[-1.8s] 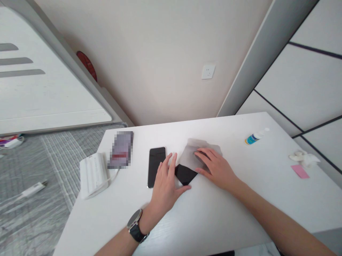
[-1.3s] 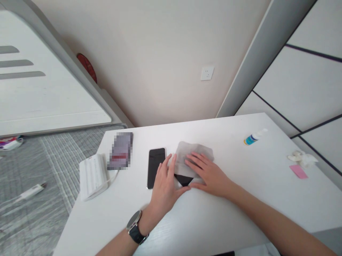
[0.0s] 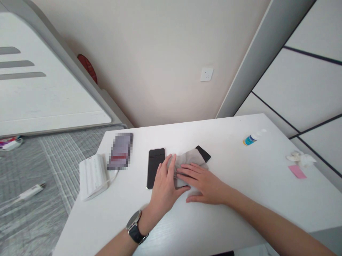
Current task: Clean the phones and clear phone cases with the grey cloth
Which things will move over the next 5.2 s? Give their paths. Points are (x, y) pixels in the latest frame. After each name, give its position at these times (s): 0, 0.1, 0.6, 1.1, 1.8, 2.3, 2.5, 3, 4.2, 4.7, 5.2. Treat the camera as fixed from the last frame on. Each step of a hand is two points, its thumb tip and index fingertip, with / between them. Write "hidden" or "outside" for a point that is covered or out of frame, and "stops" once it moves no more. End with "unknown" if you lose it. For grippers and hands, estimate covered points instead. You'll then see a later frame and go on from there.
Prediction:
grey cleaning cloth: (189, 163) (189, 163) (200, 152) (198, 154) (193, 157) (198, 156) (189, 165) (188, 164) (190, 164) (190, 164) (200, 152)
black smartphone with silver edges: (194, 163) (195, 163) (189, 169) (189, 170) (186, 174) (189, 169) (195, 162) (195, 163) (195, 163) (195, 162) (190, 168)
right hand: (186, 197)/(179, 172) (186, 196)/(178, 172) (191, 175)/(191, 153) (190, 180)/(188, 159) (182, 186)/(182, 161) (199, 170)/(194, 166) (189, 201)/(180, 177) (188, 204)/(180, 172) (189, 208)/(182, 168) (189, 203)/(181, 168) (189, 183)/(188, 157)

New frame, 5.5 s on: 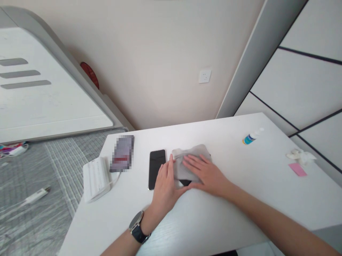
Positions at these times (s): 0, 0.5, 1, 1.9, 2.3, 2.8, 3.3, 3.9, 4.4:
grey cleaning cloth: (190, 161) (201, 148) (194, 169) (184, 165) (182, 162) (181, 162) (183, 160) (195, 149) (189, 159)
black smartphone with silver edges: (189, 174) (190, 167) (196, 158) (185, 161) (182, 158) (182, 157) (181, 159) (184, 160) (182, 162)
left hand: (187, 185)/(171, 155) (186, 184)/(172, 155) (186, 181)/(182, 161) (176, 172)/(178, 176) (175, 169)/(176, 174) (174, 172)/(175, 177) (174, 171)/(175, 176) (178, 170)/(177, 177) (177, 171)/(177, 178)
right hand: (188, 189)/(183, 163) (194, 172)/(192, 150) (190, 195)/(185, 171) (182, 184)/(178, 160) (181, 187)/(175, 159) (181, 189)/(174, 163) (184, 180)/(179, 156) (188, 168)/(187, 147) (186, 176)/(182, 154)

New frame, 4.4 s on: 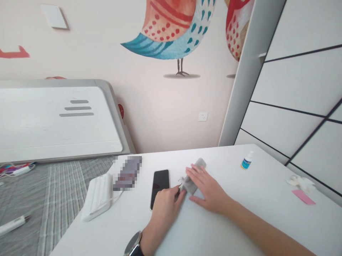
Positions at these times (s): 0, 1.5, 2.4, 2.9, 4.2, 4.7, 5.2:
grey cleaning cloth: (193, 176) (191, 180) (204, 168) (202, 165) (208, 170) stops
black smartphone with silver edges: (186, 183) (188, 183) (191, 181) (191, 180) (193, 187) stops
left hand: (181, 193)/(180, 202) (180, 193)/(181, 201) (183, 191)/(182, 201) (183, 191)/(181, 202) (188, 195)/(184, 206) stops
right hand: (190, 196)/(187, 171) (189, 203)/(185, 174) (197, 181)/(196, 162) (199, 179)/(196, 161) (199, 182)/(196, 181) (200, 181)/(197, 183) (205, 174)/(202, 162)

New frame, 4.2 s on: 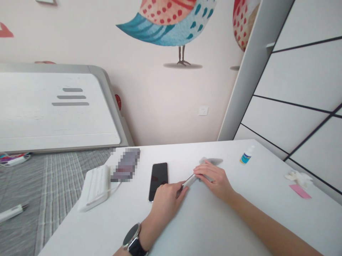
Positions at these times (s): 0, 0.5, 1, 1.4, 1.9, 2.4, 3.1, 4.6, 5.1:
grey cleaning cloth: (207, 164) (207, 164) (206, 164) (189, 184) (190, 178) (193, 177) (191, 177) (199, 167) (199, 168)
right hand: (198, 175)/(194, 174) (198, 174)/(196, 176) (203, 167)/(201, 156) (183, 202)/(179, 176) (182, 210)/(179, 179) (187, 197)/(185, 172) (185, 205)/(182, 173) (194, 178)/(193, 166) (195, 174)/(189, 171)

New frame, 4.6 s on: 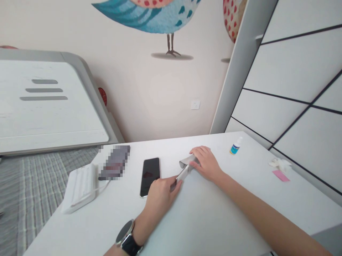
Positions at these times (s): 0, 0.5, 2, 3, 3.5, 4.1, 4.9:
grey cleaning cloth: (190, 161) (190, 162) (181, 174) (189, 175) (201, 169) (194, 175) (201, 175)
black smartphone with silver edges: (184, 172) (183, 173) (183, 170) (183, 183) (195, 178) (192, 186) (197, 184)
left hand: (178, 182)/(174, 193) (177, 183)/(174, 194) (177, 183)/(172, 195) (189, 179)/(191, 185) (198, 179)/(202, 179) (192, 186)/(196, 188) (196, 189)/(198, 196)
right hand: (184, 172)/(184, 161) (186, 168)/(180, 165) (177, 197)/(173, 166) (192, 180)/(184, 166) (212, 164)/(198, 166) (188, 177)/(189, 163) (196, 178)/(191, 176)

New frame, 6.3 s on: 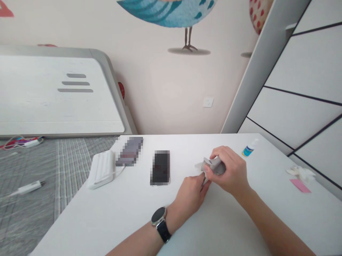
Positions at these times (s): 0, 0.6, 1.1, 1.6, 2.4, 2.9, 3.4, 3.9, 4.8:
grey cleaning cloth: (213, 166) (212, 172) (214, 167) (219, 160) (206, 160) (206, 162) (197, 170) (194, 168) (204, 155)
black smartphone with silver edges: (207, 175) (208, 179) (209, 176) (207, 171) (199, 170) (198, 171) (202, 170) (199, 169) (195, 167)
left hand: (207, 183)/(207, 188) (206, 184)/(207, 189) (208, 183)/(208, 183) (205, 178)/(208, 169) (199, 175)/(203, 171) (198, 175)/(201, 172) (196, 179)/(201, 173) unknown
right hand: (208, 167)/(208, 163) (207, 173)/(203, 168) (211, 169)/(209, 161) (223, 156)/(220, 159) (198, 174)/(196, 152) (194, 183)/(194, 156) (188, 199)/(185, 165) (186, 192)/(186, 157) (195, 172)/(198, 150)

